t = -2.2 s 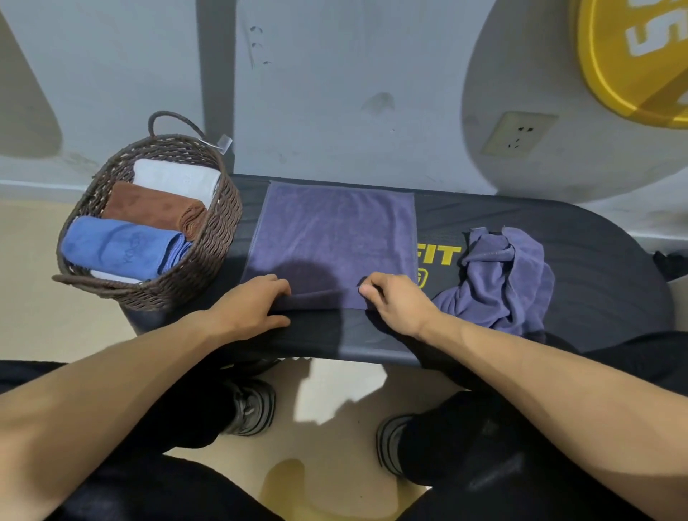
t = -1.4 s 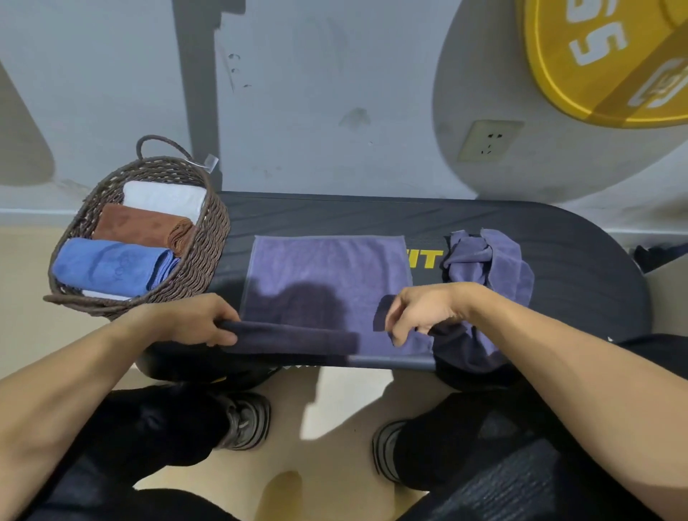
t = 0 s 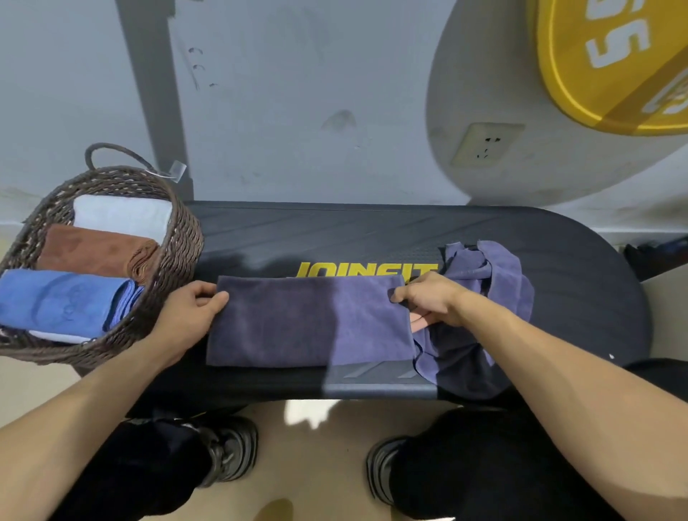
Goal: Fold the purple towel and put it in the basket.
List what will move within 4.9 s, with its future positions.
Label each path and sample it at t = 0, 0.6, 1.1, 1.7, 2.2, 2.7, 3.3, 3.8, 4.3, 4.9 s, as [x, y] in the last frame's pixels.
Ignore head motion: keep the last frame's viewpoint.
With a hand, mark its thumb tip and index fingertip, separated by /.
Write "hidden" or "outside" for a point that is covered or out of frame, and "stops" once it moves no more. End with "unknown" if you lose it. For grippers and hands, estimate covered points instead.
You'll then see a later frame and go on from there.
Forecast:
purple towel: [312, 321] [311, 322] [306, 342] [303, 353] [302, 354] [301, 352] [272, 353] [251, 347] [253, 348] [267, 321]
left hand: [225, 294]/[226, 293] [225, 297]/[217, 319] [214, 335]/[201, 350] [319, 350]/[308, 308] [318, 352]/[303, 311] [318, 353]/[308, 309] [275, 323]/[271, 329] [224, 327]/[220, 336] [241, 359]/[206, 350] [256, 330]/[267, 296]
right hand: [391, 302]/[401, 298] [388, 290]/[406, 314] [395, 355]/[410, 357] [387, 352]/[407, 357] [381, 356]/[406, 356] [371, 353]/[378, 350] [287, 340]/[272, 334] [260, 378]/[258, 349] [258, 379]/[258, 350] [279, 335]/[273, 263]

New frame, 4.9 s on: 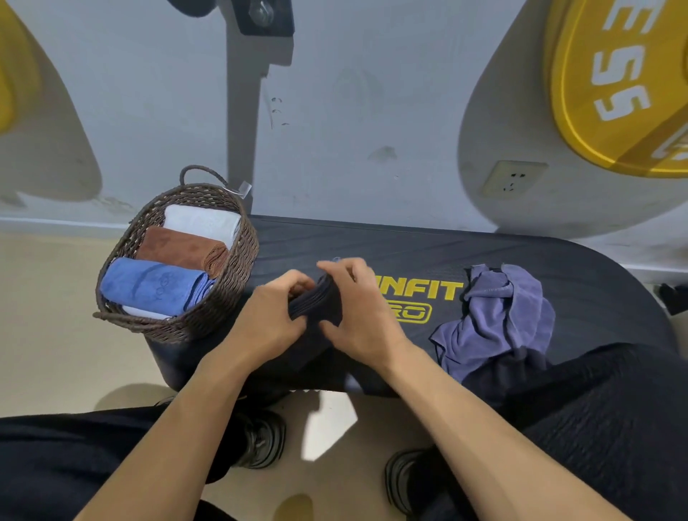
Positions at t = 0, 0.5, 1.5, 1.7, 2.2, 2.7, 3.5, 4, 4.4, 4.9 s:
purple towel: [314, 312] [368, 357] [387, 352] [386, 349] [387, 347] [387, 348] [387, 346] [391, 351] [385, 346] [383, 351]
left hand: [304, 319]/[316, 291] [340, 312]/[336, 295] [361, 318]/[360, 315] [363, 310]/[367, 311] [364, 302]/[361, 302] [358, 301]/[347, 309] [365, 384]/[368, 364] [380, 374]/[360, 359] [355, 327]/[345, 342] [354, 326]/[335, 336]
right hand: [323, 324]/[323, 265] [387, 328]/[391, 318] [404, 327]/[407, 286] [395, 325]/[401, 314] [403, 316]/[416, 311] [413, 309]/[425, 309] [402, 399]/[400, 347] [409, 362]/[417, 361] [411, 347]/[422, 350] [418, 335]/[424, 347]

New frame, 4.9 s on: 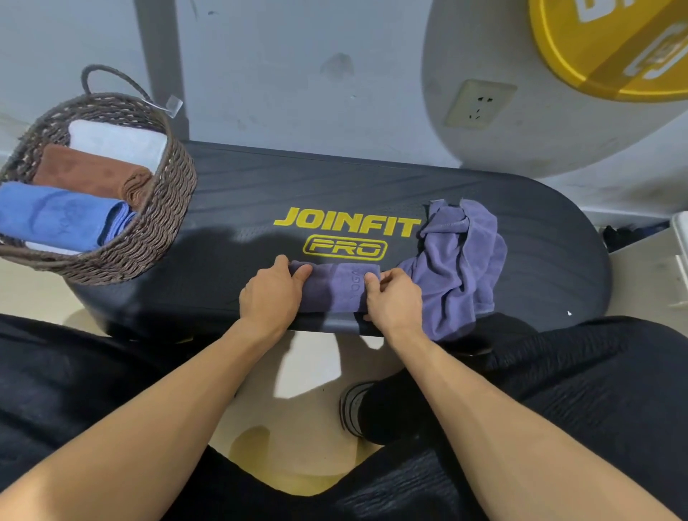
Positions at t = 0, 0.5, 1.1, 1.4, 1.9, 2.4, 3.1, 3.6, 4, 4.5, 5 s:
purple towel: [334, 288] [331, 287] [349, 258] [329, 236] [190, 138] [115, 125] [116, 136] [127, 139] [108, 133] stops
purple towel: [456, 266] [456, 266] [456, 266] [456, 266] [456, 266] [456, 266] [456, 266] [456, 266] [456, 266] [459, 271] [400, 239]
left hand: [304, 263]/[285, 274] [309, 274]/[287, 288] [350, 246]/[341, 224] [345, 230]/[349, 209] [154, 103]/[155, 79] [55, 103]/[33, 77] [75, 116]/[82, 103] [97, 108]/[102, 105] [309, 179]/[307, 189] [431, 278]/[418, 260] [364, 198]/[364, 200]
right hand: [371, 271]/[377, 284] [370, 270]/[382, 282] [382, 258]/[386, 224] [306, 271]/[317, 224] [177, 112]/[215, 133] [129, 109]/[144, 104] [124, 144]/[133, 136] [163, 114]/[166, 109] [388, 205]/[391, 206] [451, 276]/[464, 261] [401, 203]/[404, 204]

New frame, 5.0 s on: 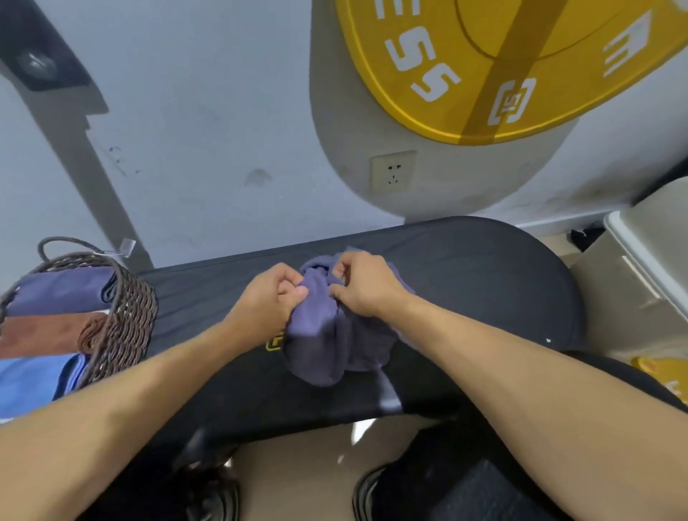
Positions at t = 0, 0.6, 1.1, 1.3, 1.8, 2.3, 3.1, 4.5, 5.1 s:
purple towel: [339, 320] [313, 322] [301, 328] [293, 334] [249, 328] [245, 319] [251, 332] [301, 350] [304, 332]
left hand: [299, 288]/[297, 291] [256, 362]/[269, 340] [215, 305]/[207, 310] [231, 330]/[211, 333] [243, 300]/[226, 284] [205, 278]/[193, 274] [224, 325]/[218, 332] [217, 315]/[208, 320] [215, 282]/[206, 284]
right hand: [334, 284]/[337, 283] [268, 347]/[267, 349] [363, 304]/[369, 274] [347, 306]/[347, 298] [240, 290]/[230, 260] [236, 274]/[244, 270] [258, 330]/[270, 317] [354, 312]/[367, 306] [349, 257]/[353, 266]

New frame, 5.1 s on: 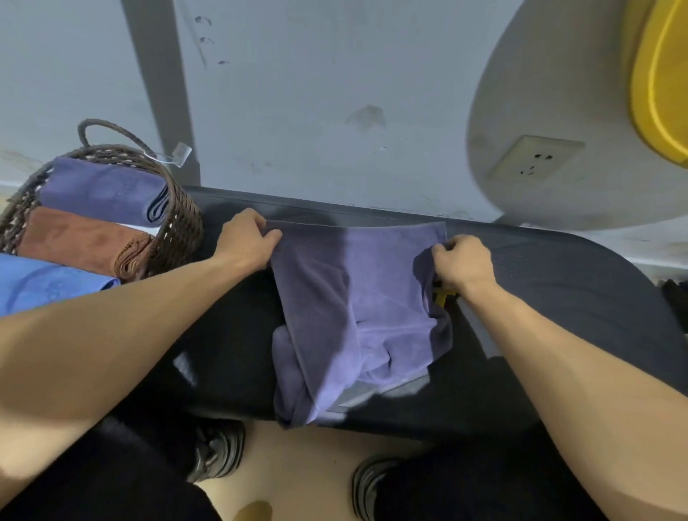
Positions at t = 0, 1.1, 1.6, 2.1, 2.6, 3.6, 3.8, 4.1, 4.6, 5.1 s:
purple towel: [355, 312] [346, 284] [337, 274] [324, 291] [337, 295] [339, 374] [348, 377] [349, 385] [352, 378] [360, 358]
left hand: [277, 231]/[264, 228] [260, 247]/[243, 281] [273, 275]/[264, 289] [218, 256]/[219, 282] [273, 332]/[250, 343] [302, 322]/[296, 320] [297, 315]/[280, 283] [322, 383]/[338, 340] [289, 314]/[278, 333] [345, 365]/[346, 356]
right hand: [440, 250]/[439, 261] [440, 265]/[444, 266] [374, 297]/[394, 289] [435, 272]/[445, 276] [378, 340]/[391, 320] [347, 311]/[378, 311] [294, 407]/[319, 356] [335, 358]/[331, 334] [363, 417]/[368, 361] [383, 344]/[381, 363]

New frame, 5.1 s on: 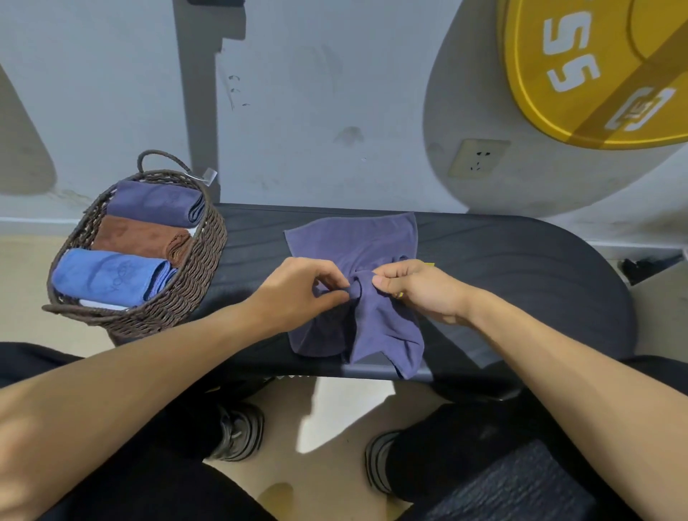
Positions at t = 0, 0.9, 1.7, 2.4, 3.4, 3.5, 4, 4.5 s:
purple towel: [357, 292] [352, 303] [370, 324] [366, 301] [366, 292] [366, 285] [372, 161] [351, 298]
left hand: [346, 295]/[346, 288] [344, 279]/[317, 302] [306, 286]/[300, 299] [296, 246]/[289, 250] [304, 233]/[303, 237] [304, 224]/[307, 233] [266, 105]/[269, 94] [271, 362]/[275, 352]
right hand: [373, 282]/[373, 299] [395, 316]/[400, 322] [461, 353]/[439, 349] [421, 254]/[431, 271] [415, 219]/[418, 226] [429, 216]/[428, 222] [503, 126]/[502, 114] [443, 351]/[434, 351]

